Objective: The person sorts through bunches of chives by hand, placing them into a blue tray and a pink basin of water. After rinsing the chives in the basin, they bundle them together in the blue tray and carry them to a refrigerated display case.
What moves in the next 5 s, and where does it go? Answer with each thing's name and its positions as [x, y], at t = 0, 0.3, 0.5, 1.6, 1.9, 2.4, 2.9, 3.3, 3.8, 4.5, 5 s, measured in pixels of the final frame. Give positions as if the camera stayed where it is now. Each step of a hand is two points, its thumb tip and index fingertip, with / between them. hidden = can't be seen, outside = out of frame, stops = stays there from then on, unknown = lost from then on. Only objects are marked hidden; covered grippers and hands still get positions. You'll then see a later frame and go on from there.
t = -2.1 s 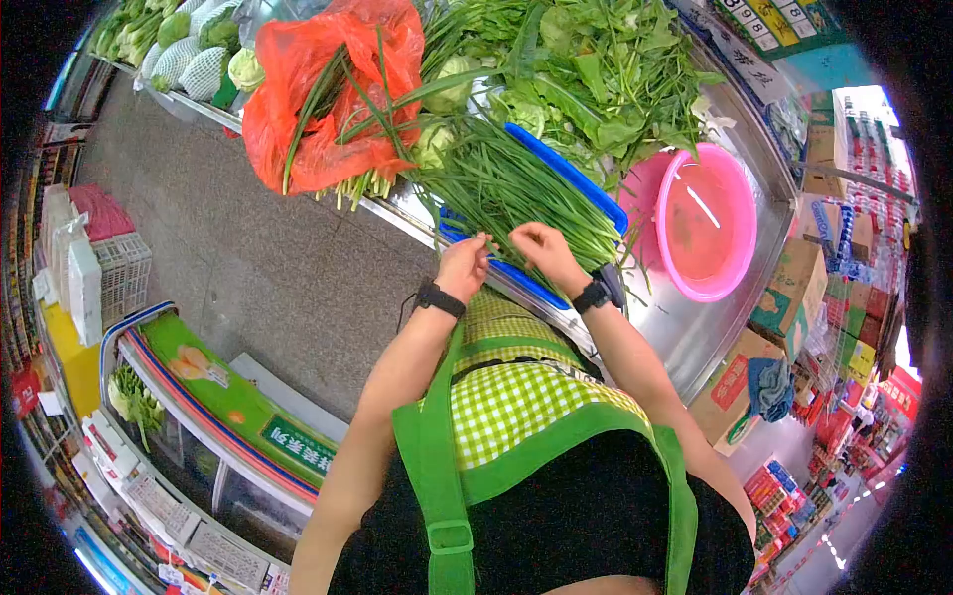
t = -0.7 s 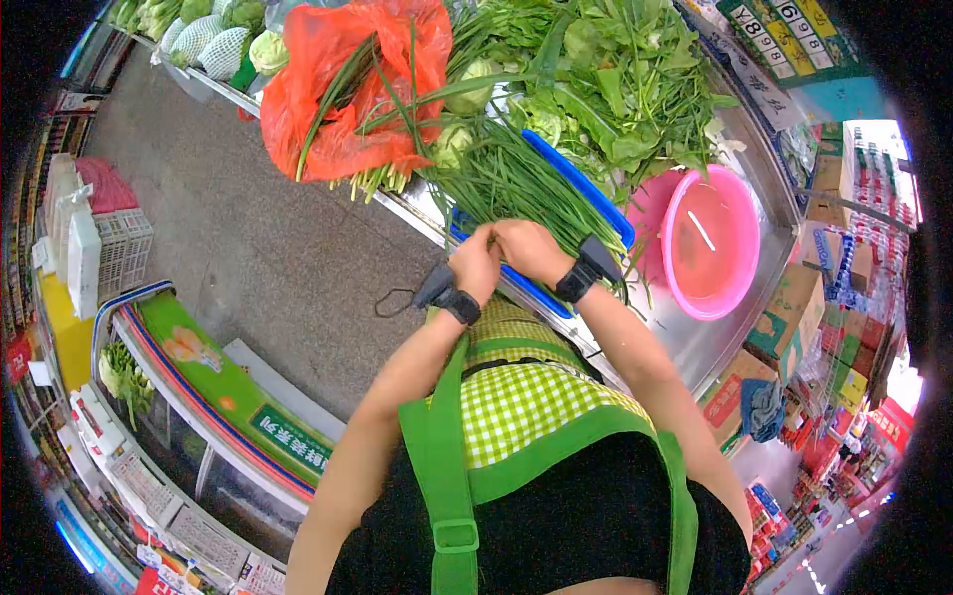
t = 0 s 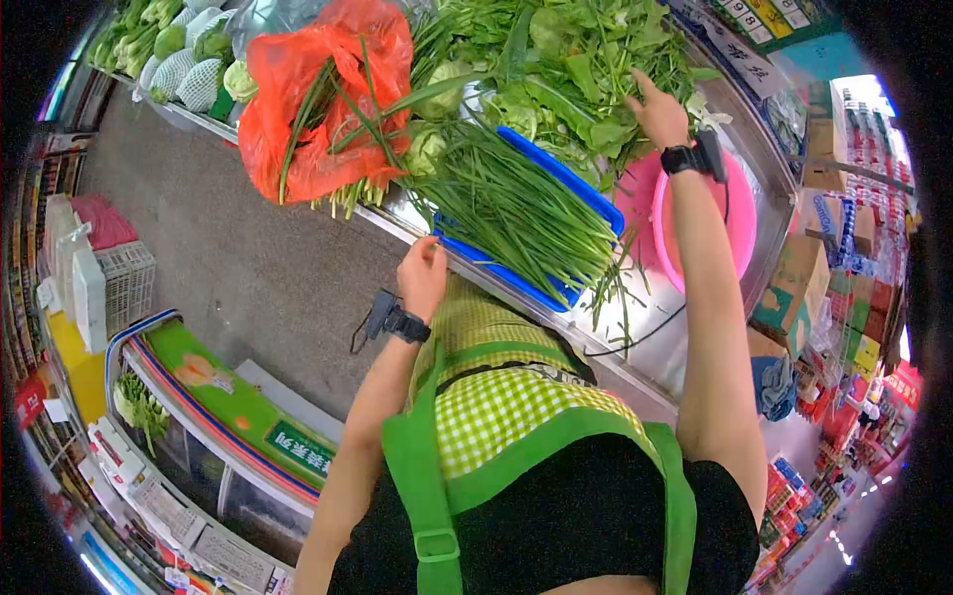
left hand: [440, 248]/[435, 240] [448, 252]/[446, 244] [453, 252]/[451, 245] [458, 257]/[457, 252] [459, 259]/[459, 253] [460, 262]/[461, 257] [464, 263]/[463, 258] [474, 259]/[473, 252] [525, 245]/[522, 236] [561, 239]/[556, 241] [480, 215]/[471, 206]
right hand: [620, 110]/[631, 79] [550, 165]/[554, 164] [508, 237]/[517, 233] [521, 220]/[518, 217] [496, 225]/[492, 218] [518, 221]/[516, 217] [511, 225]/[511, 213] [508, 220]/[504, 218] [556, 222]/[555, 222] [574, 228]/[577, 229] [624, 151]/[629, 141]

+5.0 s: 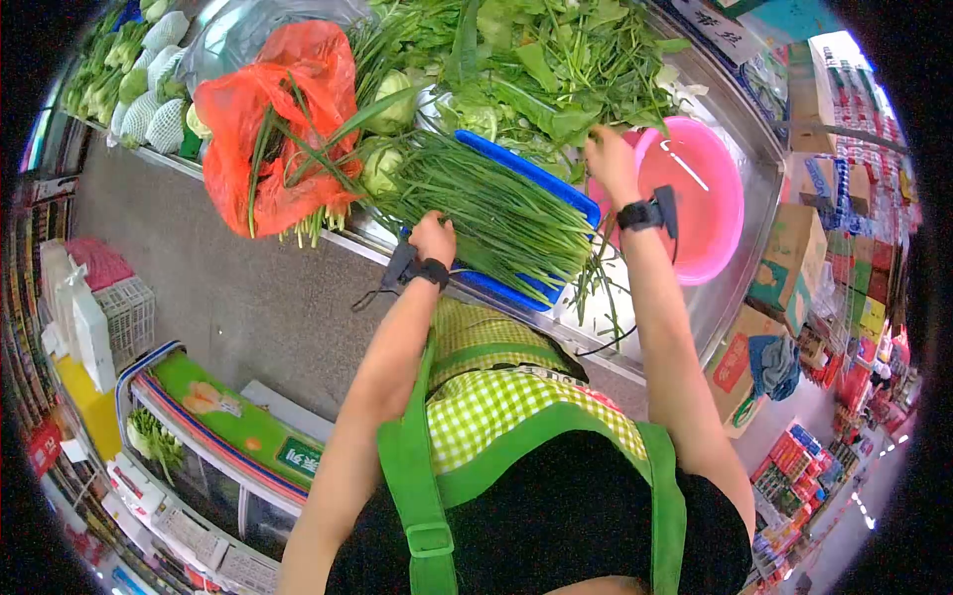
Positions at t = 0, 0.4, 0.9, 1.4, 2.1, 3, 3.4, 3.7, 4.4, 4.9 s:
blue plastic tray: [500, 220] [500, 220] [500, 220] [500, 220] [500, 220] [500, 220] [500, 220] [500, 220] [500, 221] [522, 229]
left hand: [447, 223]/[437, 215] [445, 224]/[438, 222] [443, 232]/[438, 233] [453, 224]/[452, 211] [473, 235]/[468, 226] [428, 252]/[427, 244] [502, 229]/[497, 219] [527, 233]/[521, 229] [435, 238]/[426, 226] [411, 246]/[412, 241]
right hand: [587, 139]/[592, 128] [492, 220]/[483, 209] [473, 239]/[467, 236] [468, 215]/[467, 219] [512, 194]/[517, 203] [476, 196]/[482, 195] [506, 206]/[508, 207] [523, 216]/[526, 218] [563, 188]/[565, 190] [576, 190]/[590, 198]

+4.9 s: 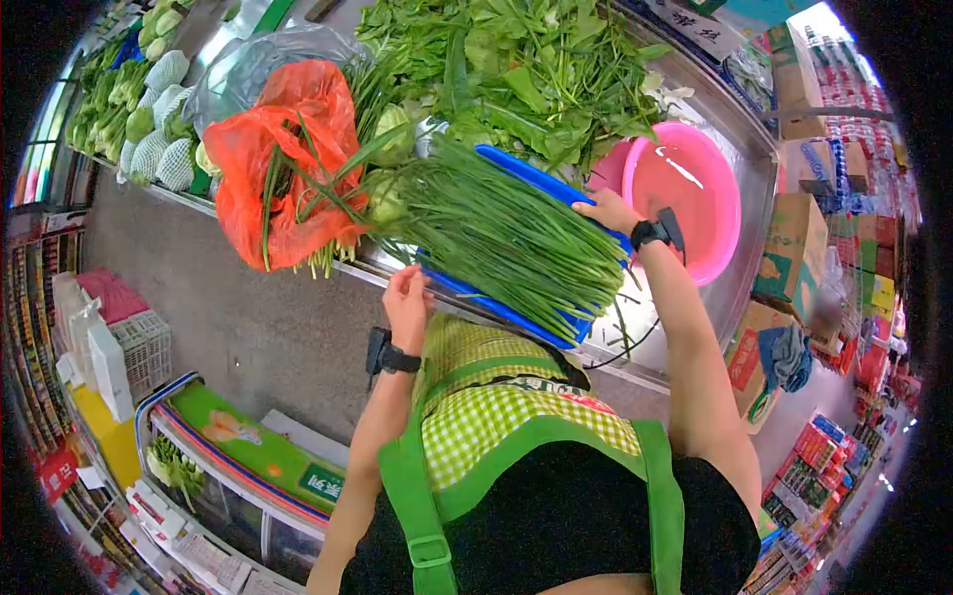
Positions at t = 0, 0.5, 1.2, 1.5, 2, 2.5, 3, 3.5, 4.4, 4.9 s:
blue plastic tray: [524, 248] [544, 204] [539, 227] [538, 228] [609, 231] [710, 290] [701, 307] [697, 304] [673, 253] [679, 250]
bunch of green chives: [506, 232] [540, 176] [547, 198] [552, 202] [620, 207] [717, 283] [712, 297] [705, 292] [677, 237] [680, 234]
pink plastic basin: [681, 202] [681, 202] [681, 202] [681, 202] [681, 202] [663, 194] [645, 194] [581, 212] [563, 231] [572, 231]
left hand: [419, 272]/[421, 267] [465, 242]/[486, 251] [469, 217]/[471, 258] [470, 217]/[482, 255] [561, 224]/[565, 240] [641, 230]/[630, 242] [614, 216]/[612, 224] [522, 224]/[518, 231] [523, 228]/[503, 217] [693, 270]/[691, 262]
right hand: [573, 206]/[587, 212] [629, 220]/[619, 239] [547, 264]/[562, 227] [569, 265]/[591, 231] [677, 313]/[654, 311] [728, 369]/[715, 364] [718, 384]/[704, 379] [716, 380]/[702, 375] [707, 311]/[693, 313] [698, 278]/[696, 281]

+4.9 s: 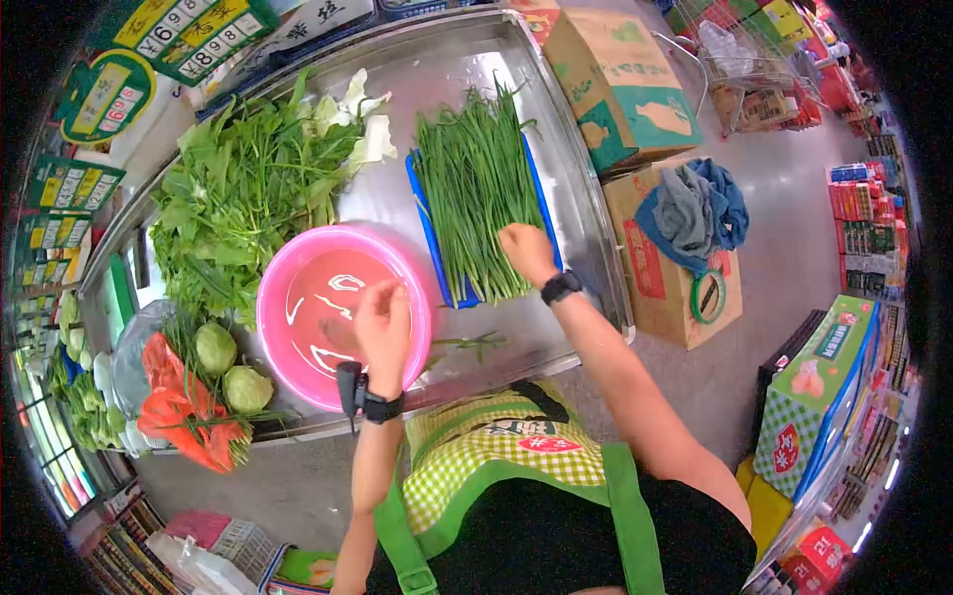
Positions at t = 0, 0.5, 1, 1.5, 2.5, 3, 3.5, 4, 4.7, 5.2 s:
left hand: [402, 291]/[399, 281] [489, 242]/[485, 226] [487, 253]/[479, 231] [490, 209]/[484, 203] [488, 194]/[492, 197] [460, 213]/[449, 213] [484, 214]/[480, 195] [472, 221]/[447, 195] [486, 192]/[480, 191] [462, 200]/[463, 202]
right hand: [501, 236]/[507, 237] [492, 217]/[495, 213] [484, 170]/[493, 176] [500, 166]/[504, 171] [493, 180]/[494, 187] [495, 171]/[497, 173] [469, 160]/[470, 166] [464, 178]/[471, 181] [491, 179]/[495, 183] [491, 137]/[490, 142]

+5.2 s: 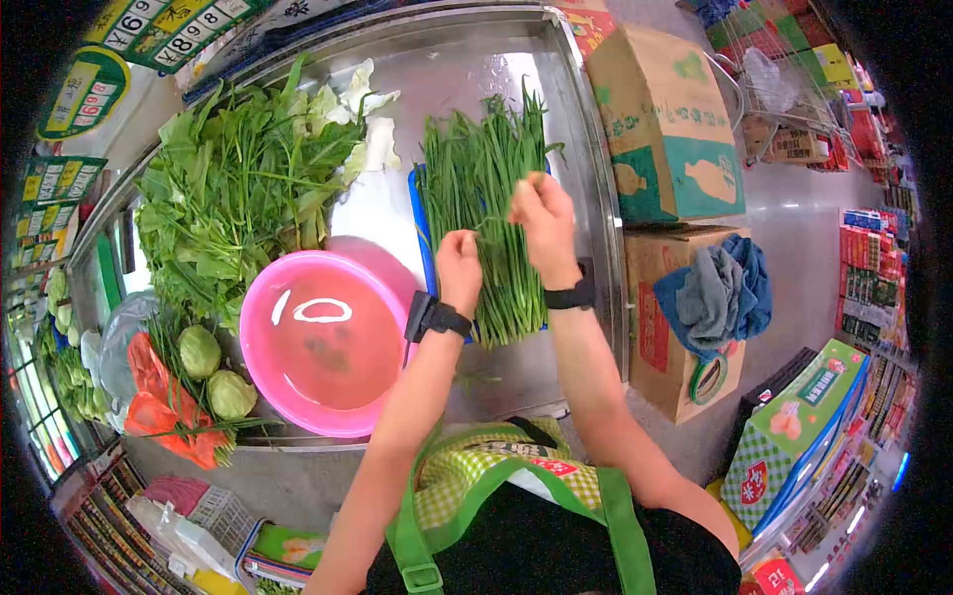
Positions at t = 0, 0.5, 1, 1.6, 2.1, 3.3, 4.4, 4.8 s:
left hand: [468, 236]/[470, 236] [457, 259]/[454, 255] [488, 285]/[484, 252] [492, 272]/[492, 253] [516, 241]/[513, 232] [462, 285]/[436, 281] [466, 276]/[465, 260] [470, 283]/[457, 269]
right hand: [514, 184]/[512, 188] [425, 233]/[425, 229] [503, 205]/[513, 204] [495, 169]/[502, 172] [530, 212]/[531, 216] [538, 276]/[551, 261] [512, 264]/[521, 252] [501, 287]/[516, 257]

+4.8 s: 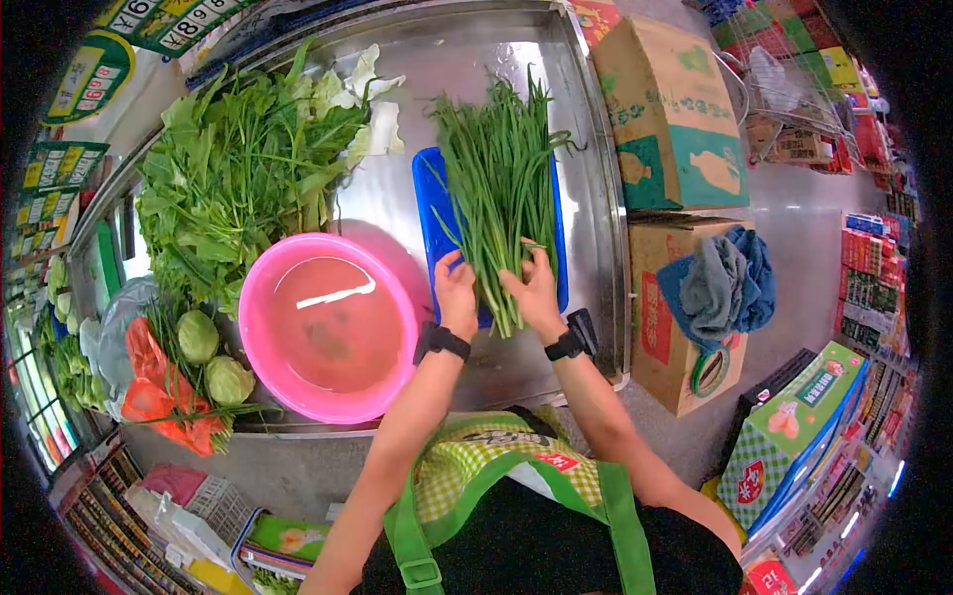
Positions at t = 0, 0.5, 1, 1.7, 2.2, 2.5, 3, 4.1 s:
left hand: [472, 268]/[460, 254] [464, 273]/[458, 262] [467, 279]/[449, 273] [460, 260]/[443, 252] [483, 220]/[476, 212] [497, 233]/[494, 225] [494, 232]/[491, 222] [521, 178]/[514, 169]
right hand: [504, 272]/[520, 243] [514, 275]/[525, 252] [505, 343]/[510, 343] [462, 188]/[470, 186] [485, 202]/[492, 205] [504, 220]/[506, 208] [544, 210]/[543, 201] [528, 163]/[530, 163]

